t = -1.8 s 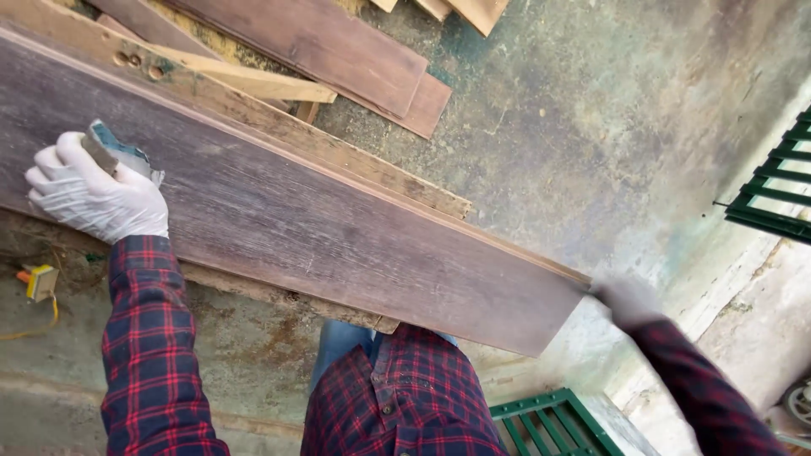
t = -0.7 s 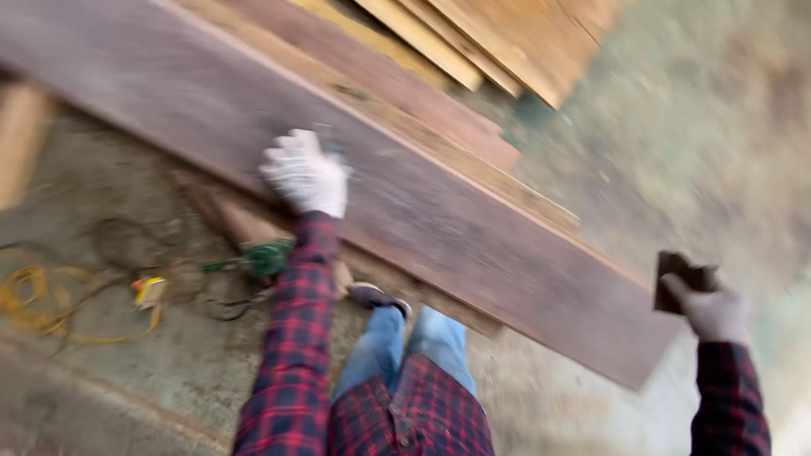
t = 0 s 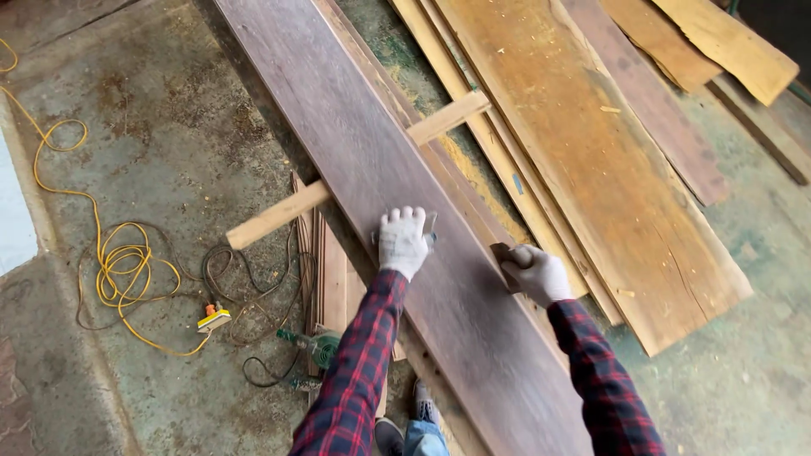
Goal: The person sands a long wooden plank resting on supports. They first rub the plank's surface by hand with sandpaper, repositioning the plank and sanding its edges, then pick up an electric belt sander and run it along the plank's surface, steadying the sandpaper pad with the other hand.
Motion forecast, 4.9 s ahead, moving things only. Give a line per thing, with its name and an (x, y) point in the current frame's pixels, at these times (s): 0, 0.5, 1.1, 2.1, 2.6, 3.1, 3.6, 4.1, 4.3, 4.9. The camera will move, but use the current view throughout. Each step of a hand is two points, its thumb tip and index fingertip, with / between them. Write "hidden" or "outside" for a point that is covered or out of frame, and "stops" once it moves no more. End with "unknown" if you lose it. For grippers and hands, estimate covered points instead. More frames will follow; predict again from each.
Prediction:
bundle of worn sandpaper sheets: (424, 229) (415, 214) (403, 204) (503, 295) (519, 391) (481, 428) outside outside outside (554, 445)
folded dark brown sandpaper: (509, 262) (423, 133) (491, 242) (574, 334) (643, 444) outside outside hidden hidden hidden
left hand: (430, 235)/(420, 215) (417, 221)/(408, 194) (403, 208)/(394, 187) (491, 294)/(498, 284) (532, 388)/(520, 379) (476, 423)/(481, 411) outside outside outside (509, 443)/outside
right hand: (504, 267)/(512, 256) (423, 135)/(426, 137) (485, 246)/(488, 247) (574, 340)/(579, 338) (640, 448)/(646, 447) outside outside outside outside outside

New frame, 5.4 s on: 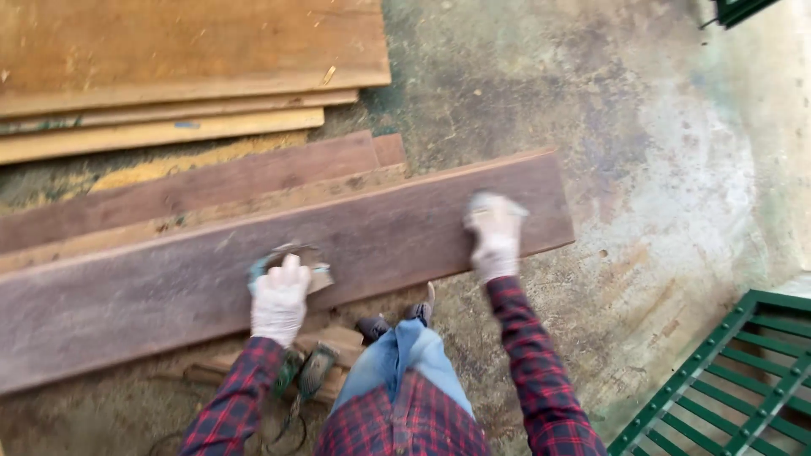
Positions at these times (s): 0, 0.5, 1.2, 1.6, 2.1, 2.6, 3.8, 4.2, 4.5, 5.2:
bundle of worn sandpaper sheets: (291, 267) (271, 247) (267, 244) (275, 242) (277, 235) (281, 236) (276, 239) (276, 230) (303, 235) (61, 343)
grey and blue sandpaper piece: (494, 210) (530, 179) (436, 204) (519, 232) (466, 253) (402, 267) (562, 206) (538, 184) (448, 212) (167, 299)
left hand: (298, 285)/(302, 271) (295, 269)/(283, 228) (292, 265)/(281, 226) (300, 259)/(289, 220) (302, 254)/(290, 215) (304, 257)/(294, 218) (300, 255)/(289, 216) (306, 251)/(291, 212) (331, 248)/(306, 212) (116, 330)/(49, 315)
right hand: (489, 236)/(469, 220) (516, 195)/(502, 184) (416, 237)/(412, 217) (482, 264)/(481, 247) (459, 270)/(461, 253) (404, 282)/(407, 265) (534, 220)/(532, 205) (514, 212)/(512, 198) (428, 231)/(428, 210) (203, 304)/(152, 293)

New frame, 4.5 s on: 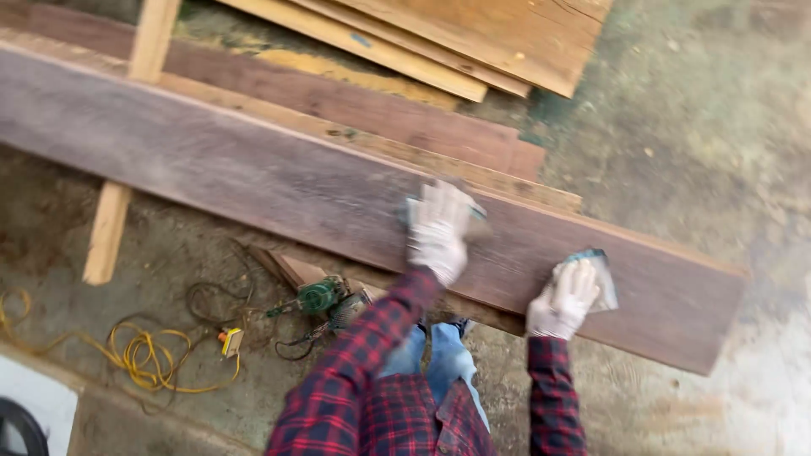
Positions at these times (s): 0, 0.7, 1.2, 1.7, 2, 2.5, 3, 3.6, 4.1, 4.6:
bundle of worn sandpaper sheets: (445, 213) (223, 176) (223, 163) (226, 163) (223, 162) (221, 158) (220, 156) (229, 160) (233, 162) (320, 212)
grey and blue sandpaper piece: (587, 279) (313, 196) (375, 173) (569, 235) (330, 175) (513, 213) (561, 300) (638, 324) (623, 284) (512, 250)
left hand: (460, 240)/(462, 196) (259, 190)/(229, 151) (261, 185)/(227, 143) (261, 182)/(231, 141) (260, 181)/(231, 139) (257, 177)/(227, 137) (255, 175)/(225, 139) (266, 179)/(238, 143) (260, 181)/(238, 151) (355, 230)/(341, 199)
right hand: (553, 281)/(568, 263) (334, 217)/(307, 185) (367, 197)/(356, 176) (528, 221)/(531, 212) (334, 201)/(318, 167) (490, 232)/(490, 207) (515, 298)/(519, 272) (604, 314)/(620, 302) (585, 296)/(594, 269) (505, 278)/(490, 247)

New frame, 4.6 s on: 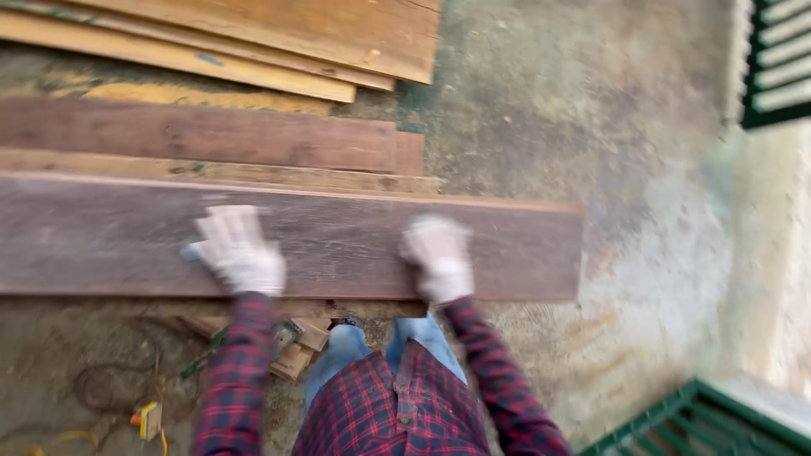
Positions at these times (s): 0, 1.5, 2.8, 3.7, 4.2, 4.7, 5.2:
bundle of worn sandpaper sheets: (226, 228) (187, 398) (117, 391) (145, 282) outside outside outside
grey and blue sandpaper piece: (435, 237) (81, 266) outside (235, 216) (96, 378) outside outside
left hand: (271, 241)/(248, 211) (164, 413)/(191, 386) (89, 413)/(129, 385) (156, 292)/(144, 271) outside outside outside
right hand: (432, 265)/(414, 238) (108, 295)/(80, 292) outside (239, 243)/(213, 212) (126, 376)/(84, 381) outside outside

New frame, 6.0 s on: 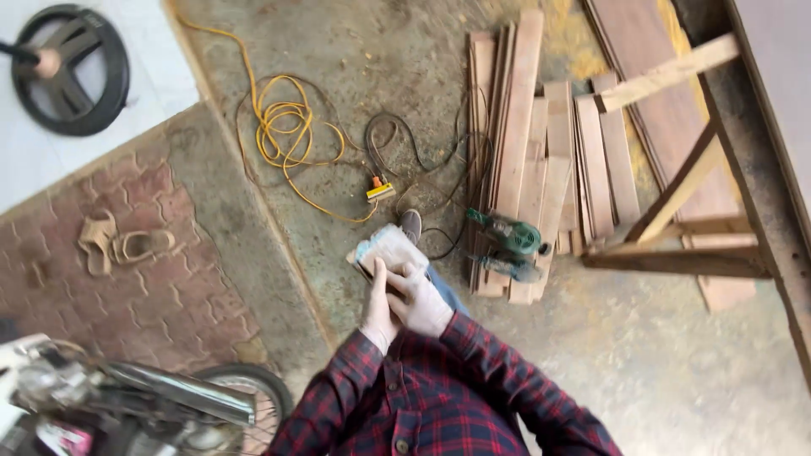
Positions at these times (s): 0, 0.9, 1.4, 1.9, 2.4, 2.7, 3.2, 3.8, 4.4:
bundle of worn sandpaper sheets: (385, 253) outside outside outside outside outside outside outside outside
green electric sander: (516, 237) (516, 237) (516, 237) (543, 263) (477, 187) (458, 126) (485, 60) (525, 29) outside
left hand: (379, 267)/(399, 264) outside unknown
right hand: (387, 300)/(376, 276) (501, 270)/(494, 275) (495, 237)/(488, 256) (526, 236)/(526, 244) (446, 187)/(455, 195) (426, 134)/(440, 144) (458, 88)/(488, 87) (519, 66)/(532, 68) outside

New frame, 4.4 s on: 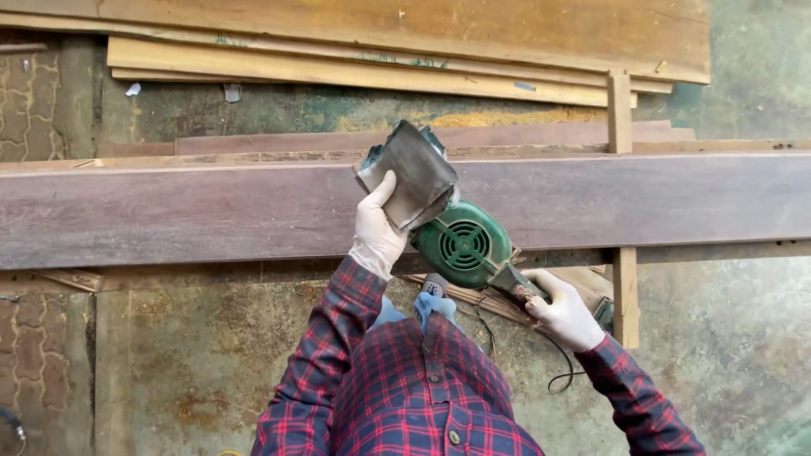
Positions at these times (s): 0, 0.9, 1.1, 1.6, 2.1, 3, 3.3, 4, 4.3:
bundle of worn sandpaper sheets: (408, 175) (516, 117) (525, 115) (577, 107) (645, 105) (649, 103) (637, 104) (554, 105) (507, 110)
green electric sander: (464, 246) (512, 207) (517, 205) (555, 196) (615, 192) (609, 189) (587, 192) (526, 193) (491, 196)
left hand: (390, 173)/(403, 162) (504, 105)/(515, 110) (513, 102)/(524, 110) (569, 92)/(571, 101) (640, 91)/(634, 102) (643, 94)/(637, 101) (632, 95)/(621, 105) (549, 98)/(539, 113) (502, 104)/(495, 118)
right hand: (526, 303)/(517, 280) (509, 271)/(527, 253) (515, 270)/(533, 254) (550, 260)/(569, 246) (607, 252)/(623, 240) (597, 255)/(611, 248) (579, 259)/(594, 248) (524, 262)/(537, 244) (492, 267)/(506, 245)

